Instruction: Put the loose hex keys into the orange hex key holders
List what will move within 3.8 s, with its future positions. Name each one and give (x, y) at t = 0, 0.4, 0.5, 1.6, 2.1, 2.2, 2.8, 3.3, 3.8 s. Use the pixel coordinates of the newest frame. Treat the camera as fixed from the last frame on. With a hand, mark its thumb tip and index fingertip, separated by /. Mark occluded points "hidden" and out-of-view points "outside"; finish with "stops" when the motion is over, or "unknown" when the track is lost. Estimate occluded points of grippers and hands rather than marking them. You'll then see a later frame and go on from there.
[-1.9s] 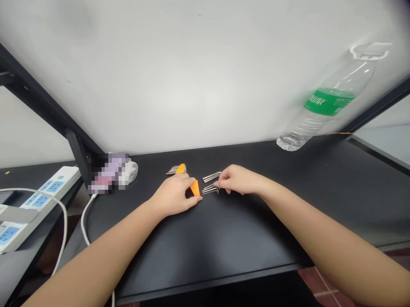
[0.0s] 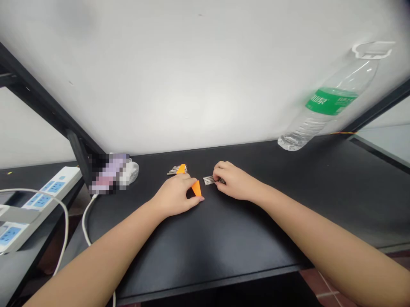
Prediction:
large silver hex key: (210, 177) (210, 177) (213, 174) (209, 176) (203, 177) (202, 176) (196, 173) (197, 174) (199, 176)
medium silver hex key: (213, 178) (213, 178) (213, 178) (213, 178) (213, 178) (213, 178) (217, 168) (207, 176) (207, 180)
left hand: (203, 199)/(195, 193) (203, 198)/(195, 194) (203, 198)/(195, 194) (203, 195)/(198, 193) (206, 198)/(202, 189) (205, 196)/(201, 189) (201, 190)/(197, 181) (203, 194)/(198, 186) (203, 195)/(198, 189)
right hand: (220, 183)/(218, 184) (225, 174)/(221, 175) (226, 174)/(223, 175) (224, 173)/(213, 177) (216, 184)/(204, 183) (220, 176)/(213, 175) (228, 171)/(222, 171) (221, 175)/(211, 179) (221, 176)/(211, 182)

